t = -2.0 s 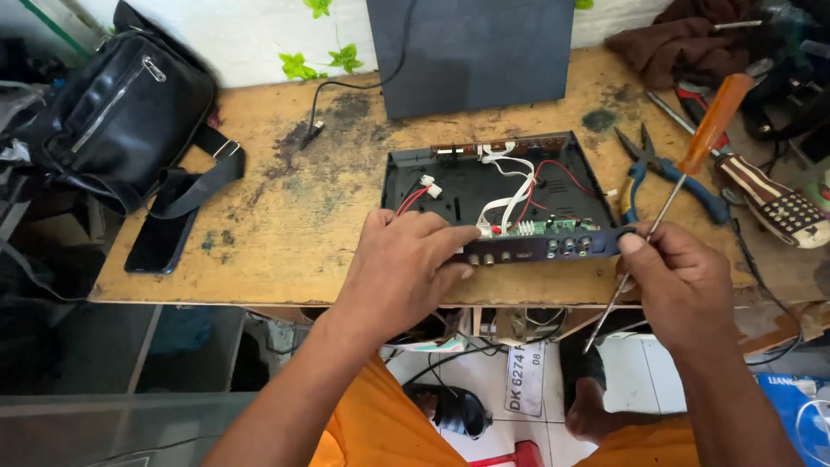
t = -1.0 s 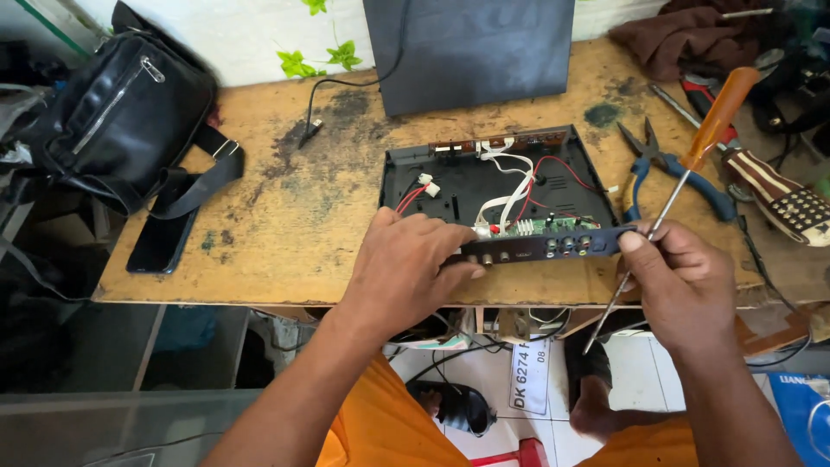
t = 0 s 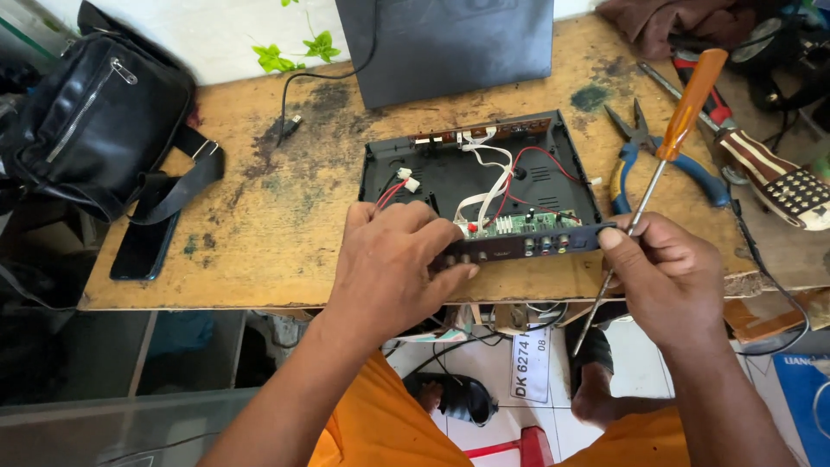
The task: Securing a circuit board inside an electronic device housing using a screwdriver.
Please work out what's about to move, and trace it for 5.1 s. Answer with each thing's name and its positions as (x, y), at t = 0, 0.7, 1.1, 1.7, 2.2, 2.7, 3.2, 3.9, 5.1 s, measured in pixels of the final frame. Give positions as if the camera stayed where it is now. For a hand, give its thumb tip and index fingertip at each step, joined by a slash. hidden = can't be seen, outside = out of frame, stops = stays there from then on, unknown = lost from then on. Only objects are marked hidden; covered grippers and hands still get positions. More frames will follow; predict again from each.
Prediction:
long orange-handled screwdriver: (654, 180) (646, 181) (647, 177) outside (706, 360) (605, 413) (570, 432) (596, 422) (591, 419)
left hand: (469, 268)/(446, 252) (506, 265)/(494, 231) (528, 246)/(529, 227) (524, 212)/(536, 206) (528, 206)/(541, 207) (525, 247)/(542, 231) (524, 253)/(553, 229) (524, 246)/(555, 216) (525, 250)/(553, 221)
right hand: (608, 235)/(609, 248) (604, 232)/(603, 242) (606, 227)/(604, 233) (819, 351)/(802, 335) (722, 374)/(685, 343) unknown

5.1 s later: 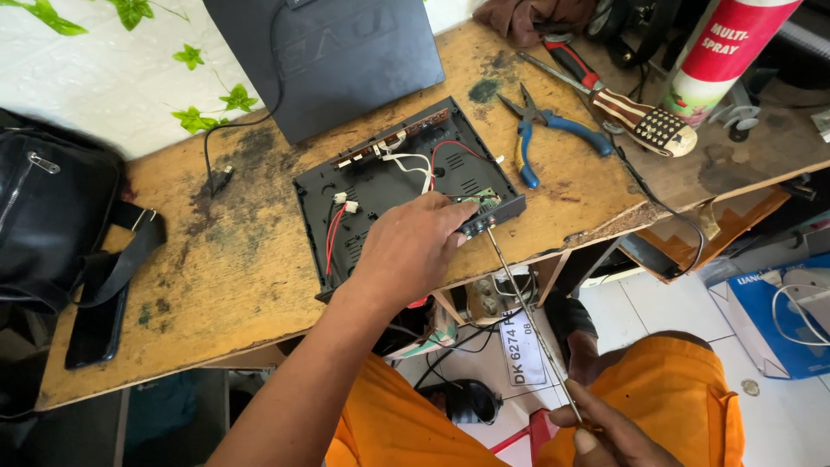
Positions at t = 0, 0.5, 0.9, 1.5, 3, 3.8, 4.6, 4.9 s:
long orange-handled screwdriver: (559, 377) (564, 379) (563, 380) (568, 380) (569, 372) (602, 370) (528, 122) (534, 129)
left hand: (453, 236)/(471, 204) (455, 238)/(472, 203) (455, 238)/(472, 205) (453, 238)/(472, 203) (478, 237)/(473, 204) stops
right hand: (579, 432)/(568, 386) (587, 436)/(576, 388) (592, 437)/(577, 387) (597, 438)/(582, 387) (609, 438)/(583, 387) (630, 426)/(612, 378) (540, 151)/(547, 146) (627, 139)/(629, 110)

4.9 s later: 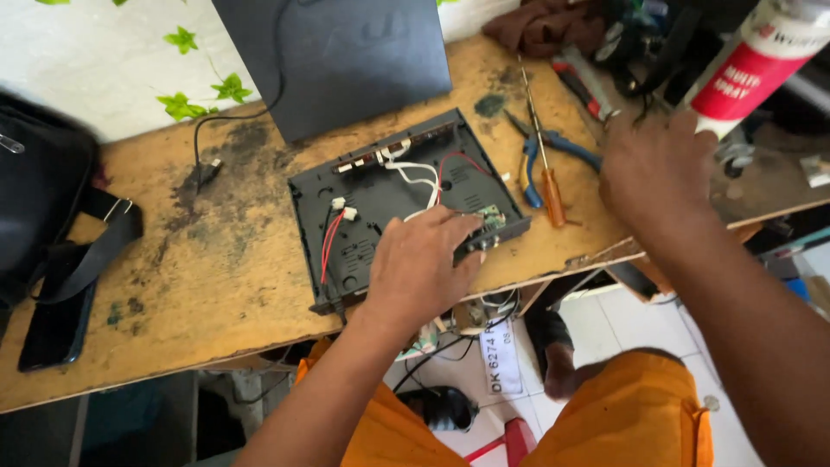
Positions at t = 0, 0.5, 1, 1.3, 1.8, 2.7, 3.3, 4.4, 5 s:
screwdriver with stars-and-stripes handle: (610, 127) (632, 166) (584, 407) (574, 395) (570, 394) (571, 394) (583, 388) (571, 400) (569, 395)
left hand: (480, 254)/(477, 220) (477, 253)/(477, 223) (480, 253)/(481, 220) (484, 251)/(479, 219) (483, 251)/(477, 219) (484, 251)/(477, 218) (483, 255)/(485, 225) (482, 255)/(481, 224) (464, 261)/(479, 221)
right hand: (627, 165)/(629, 137) (638, 196)/(643, 160) (592, 445)/(598, 382) (583, 428)/(586, 369) (581, 429)/(584, 366) (581, 429)/(584, 365) (623, 417)/(587, 373) (564, 461)/(575, 375) (574, 460)/(576, 377)

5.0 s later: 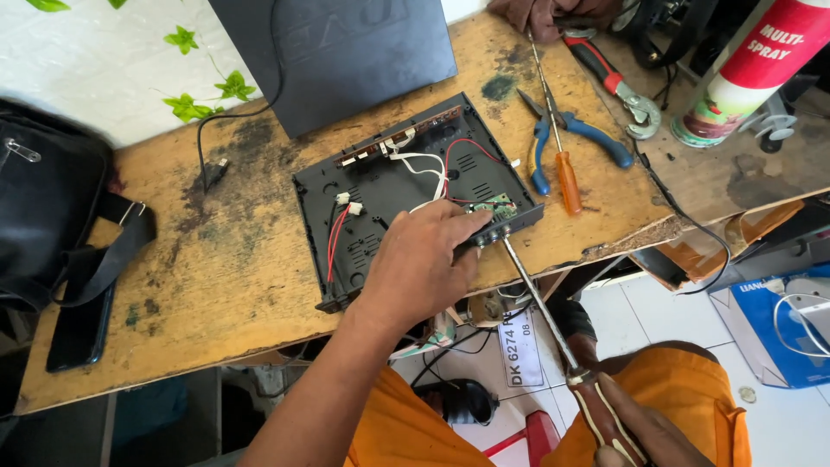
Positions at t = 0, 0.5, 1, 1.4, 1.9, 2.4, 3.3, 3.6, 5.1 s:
long orange-handled screwdriver: (555, 132) (555, 132) (555, 132) (555, 132) (555, 132) (555, 132) (555, 132) (555, 132) (576, 397)
screwdriver with stars-and-stripes handle: (587, 390) (590, 390) (598, 385) (595, 386) (594, 389) (595, 390) (632, 135) (617, 117) (612, 114)
left hand: (471, 253)/(487, 211) (471, 251)/(487, 211) (486, 250)/(488, 210) (491, 247)/(489, 215) (490, 244)/(486, 210) (486, 249)/(486, 214) (472, 251)/(479, 225) (471, 250)/(480, 225) (488, 246)/(488, 209)
right hand: (594, 458)/(596, 371) (589, 452)/(589, 361) (635, 433)/(611, 372) (625, 432)/(597, 357) (625, 435)/(588, 370) (608, 447)/(604, 365) (639, 173)/(641, 135) (615, 132)/(607, 112) (605, 455)/(590, 399)

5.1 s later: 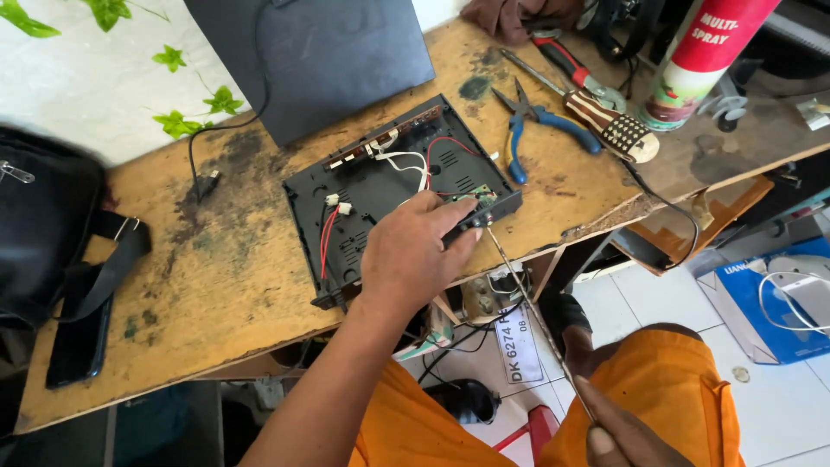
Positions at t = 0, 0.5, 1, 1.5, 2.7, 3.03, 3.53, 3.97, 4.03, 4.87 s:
left hand: (473, 232)/(471, 198) (475, 233)/(470, 198) (474, 233)/(470, 199) (474, 233)/(470, 199) (450, 239)/(465, 203) (458, 238)/(464, 207) stops

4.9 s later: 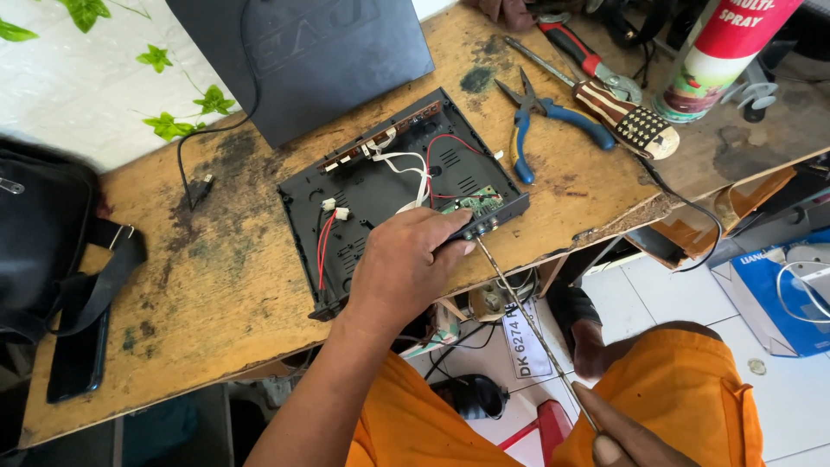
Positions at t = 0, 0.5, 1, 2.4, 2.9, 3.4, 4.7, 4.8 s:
open black DVD player housing with circuit board: (398, 200) (393, 197) (374, 193) (376, 185) (365, 192) stops
long orange-handled screwdriver: (571, 387) hidden hidden (581, 337) (604, 328) stops
left hand: (467, 246)/(466, 212) (445, 227)/(463, 199) (427, 210)/(447, 189) (423, 191)/(446, 186) (410, 192)/(392, 217) (416, 193)/(422, 219) (409, 198)/(390, 223) (407, 198)/(391, 222)

